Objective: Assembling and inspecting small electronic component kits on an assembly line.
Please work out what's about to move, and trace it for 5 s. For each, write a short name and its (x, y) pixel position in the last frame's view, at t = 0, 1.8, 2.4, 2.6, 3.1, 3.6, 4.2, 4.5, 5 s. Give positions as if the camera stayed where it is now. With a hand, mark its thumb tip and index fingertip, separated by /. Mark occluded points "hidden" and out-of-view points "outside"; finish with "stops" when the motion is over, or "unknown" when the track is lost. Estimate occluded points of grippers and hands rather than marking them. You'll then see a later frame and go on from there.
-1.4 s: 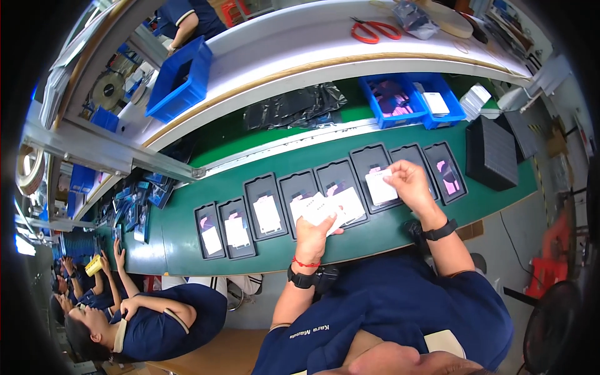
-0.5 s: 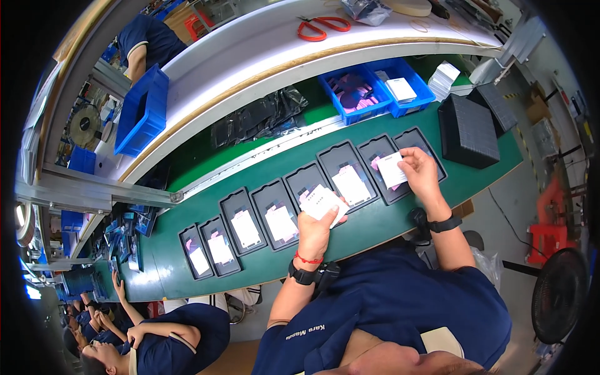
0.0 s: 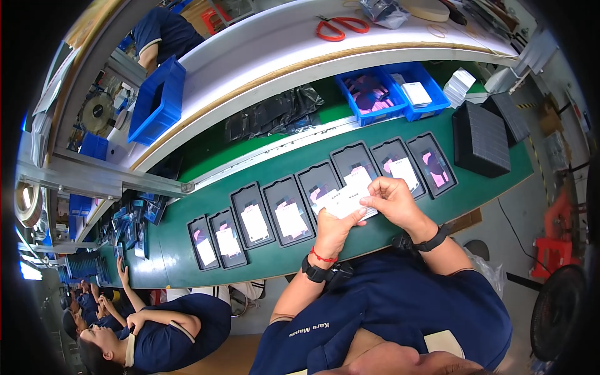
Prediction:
stack of white cards: (341, 202) (424, 88) (417, 93) stops
white printed card: (356, 195) (436, 167) stops
shiny anti-static bag: hidden hidden hidden hidden (224, 141) (203, 236) (199, 247) (199, 247) hidden
shiny anti-static bag: hidden hidden hidden hidden (215, 133) (201, 238) (196, 242) stops
shiny anti-static bag: hidden hidden hidden hidden hidden hidden hidden (242, 127) (218, 128)
left hand: (362, 210)/(359, 195) (356, 198)/(353, 179) (243, 144)/(247, 124) (247, 144)/(248, 124) (219, 156)/(226, 137) (228, 262)/(211, 241) (232, 212)/(227, 186) (253, 142)/(255, 125) (231, 167)/(236, 148)
right hand: (362, 202)/(368, 200) (414, 88)/(413, 82) (285, 125)/(275, 112) (281, 124)/(273, 112) (269, 137)/(257, 133) (239, 258)/(233, 233) (274, 130)/(269, 118) (278, 139)/(271, 117) (266, 133)/(259, 113)

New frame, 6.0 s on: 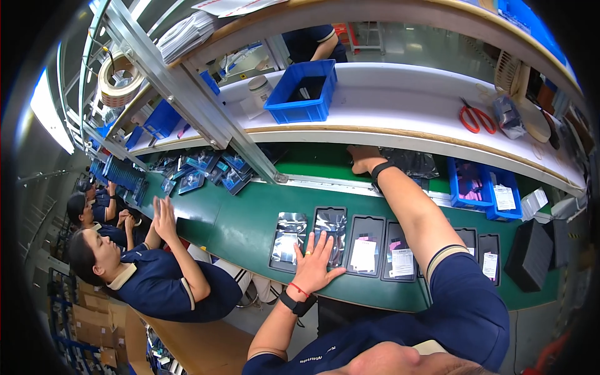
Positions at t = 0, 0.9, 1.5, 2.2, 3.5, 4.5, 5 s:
black plastic tray: (366, 246) (363, 243) (340, 232) (298, 236) stops
black plastic tray: (399, 253) (399, 253) (399, 253) (402, 246) (329, 229) (349, 244) (349, 244)
black plastic tray: (431, 250) (431, 250) (431, 250) (431, 250) (364, 225) (394, 246) (394, 246)
shiny anti-static bag: hidden (363, 240) (341, 228) (298, 235) stops
shiny anti-static bag: hidden hidden (389, 167) (413, 239) (337, 227) (351, 243) (351, 243)
shiny anti-static bag: hidden hidden hidden (386, 163) (376, 223) (395, 245) (395, 245)
right hand: (358, 165)/(350, 148) (370, 199)/(365, 190) (382, 197)/(378, 185) (381, 171)/(373, 155) (357, 259)/(353, 239) (382, 174)/(376, 154) (389, 183)/(386, 178)

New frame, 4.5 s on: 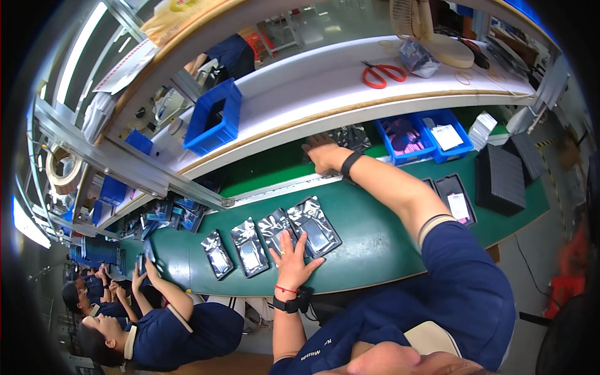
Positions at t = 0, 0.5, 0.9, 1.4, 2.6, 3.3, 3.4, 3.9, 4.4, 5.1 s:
black plastic tray: (315, 227) (315, 227) (315, 227) (315, 227) (315, 227) (315, 227) (315, 227) (249, 248) (222, 250) (222, 250)
black plastic tray: (428, 189) (428, 189) (421, 202) (376, 226) (329, 231) (330, 232) (327, 232) (281, 244) (244, 254) (244, 254)
black plastic tray: (456, 200) (456, 200) (456, 200) (456, 200) (456, 200) (425, 201) (404, 207) (310, 235) (266, 253) (270, 258)
shiny anti-static bag: (315, 225) (315, 225) (315, 225) (315, 225) (315, 225) (315, 225) (315, 225) (249, 246) (222, 250) (222, 250)
shiny anti-static bag: (314, 150) (317, 160) (423, 197) (373, 224) (328, 229) (330, 231) (327, 231) (280, 243) (244, 254) (244, 254)
shiny anti-static bag: hidden hidden hidden hidden (420, 172) (425, 198) (403, 205) (309, 234) (267, 253) (270, 258)
left hand: (322, 263)/(302, 236) (322, 264)/(302, 236) (380, 263)/(370, 222) (389, 264)/(380, 227) (336, 266)/(330, 237) (331, 266)/(331, 241) (329, 266)/(329, 242) (285, 271)/(275, 257) (271, 263)/(264, 251) (466, 208)/(459, 201)
right hand: (319, 165)/(307, 149) (326, 171)/(322, 168) (414, 233)/(422, 209) (340, 180)/(342, 178) (436, 184)/(428, 166) (430, 239)/(423, 219) (413, 243)/(402, 225) (328, 271)/(314, 260) (387, 192)/(388, 174) (492, 180)/(500, 169)

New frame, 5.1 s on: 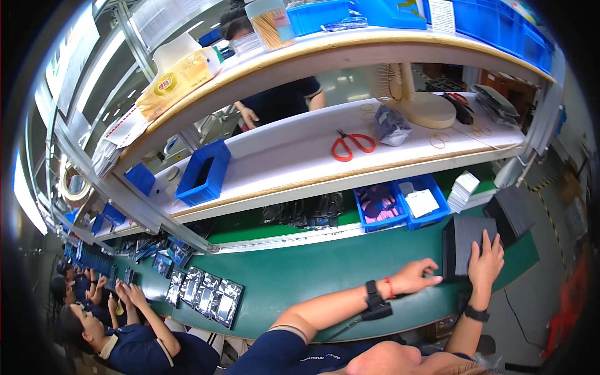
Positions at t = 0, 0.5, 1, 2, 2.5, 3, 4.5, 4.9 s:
small stack of black trays: hidden (450, 259) (443, 254) (383, 263) (337, 283) (343, 283) (348, 280) (343, 285)
black plastic tray: hidden hidden hidden hidden hidden (269, 305) (243, 297) (245, 292)
left hand: (438, 280)/(434, 272) (464, 275)/(444, 283) (442, 281)/(435, 284) (388, 300)/(376, 297) (339, 295)/(329, 304) (286, 308)/(278, 317) (294, 325)/(294, 307) (278, 312)/(277, 301)
right hand: (475, 247)/(487, 233) (479, 259)/(486, 244) (484, 254)/(490, 238) (388, 288)/(396, 289) (345, 292)/(352, 297) (367, 279)/(374, 281) (362, 274)/(368, 267) (351, 283)/(363, 280)

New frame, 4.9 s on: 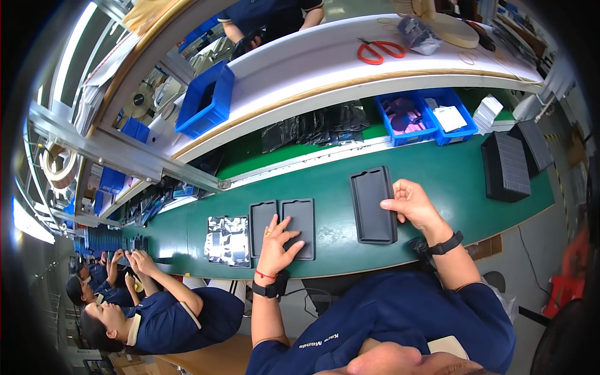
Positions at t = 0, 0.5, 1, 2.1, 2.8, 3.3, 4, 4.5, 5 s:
small stack of black trays: (373, 205) (363, 219) (388, 210) (435, 215) (424, 207) (433, 192) stops
black plastic tray: (298, 229) (310, 222) stops
black plastic tray: hidden hidden hidden hidden (387, 217) (407, 203) stops
small stack of black trays: hidden hidden hidden hidden hidden hidden (457, 174) (439, 196) (450, 206)
left hand: (302, 244)/(300, 232) (360, 218)/(358, 226) (375, 213)/(368, 219) (439, 211)/(431, 224) (400, 224)/(396, 202) (475, 226)/(471, 213) (473, 193)/(467, 194) (453, 206)/(448, 211) (462, 200)/(457, 202)
right hand: (382, 203)/(393, 199) (370, 213)/(376, 217) (398, 202)/(399, 207) (442, 208)/(442, 216) (431, 200)/(432, 204) (512, 176)/(521, 169) (512, 169)/(526, 162) (458, 201)/(461, 205) (465, 209)/(467, 213)

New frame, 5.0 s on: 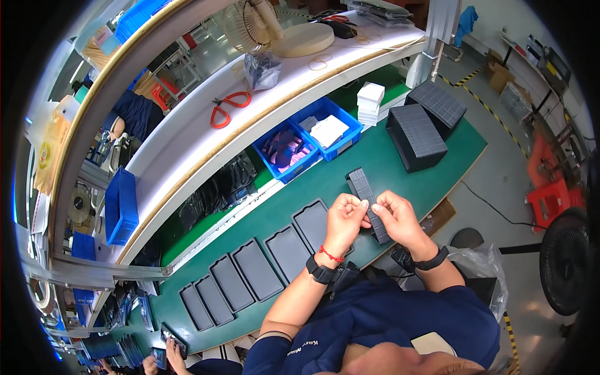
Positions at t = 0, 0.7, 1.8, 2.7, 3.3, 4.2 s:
small stack of black trays: (368, 204) (395, 188) (379, 199) (386, 183) (365, 196) hidden
black plastic tray: hidden (347, 227) (299, 235) stops
black plastic tray: hidden hidden (337, 206) (320, 216) (333, 212) (333, 212)
bunch of pink-purple films: hidden hidden hidden hidden (287, 144) (264, 179)
left hand: (366, 201)/(364, 204) (359, 214)/(350, 217) (383, 196)/(378, 210) (342, 230)/(339, 219) (202, 311)/(191, 313) (205, 309)/(200, 306)
right hand: (375, 207)/(379, 209) (405, 186)/(406, 192) (392, 190)/(392, 196) (383, 174)/(387, 153) (300, 163)/(280, 145) (260, 169)/(257, 166)

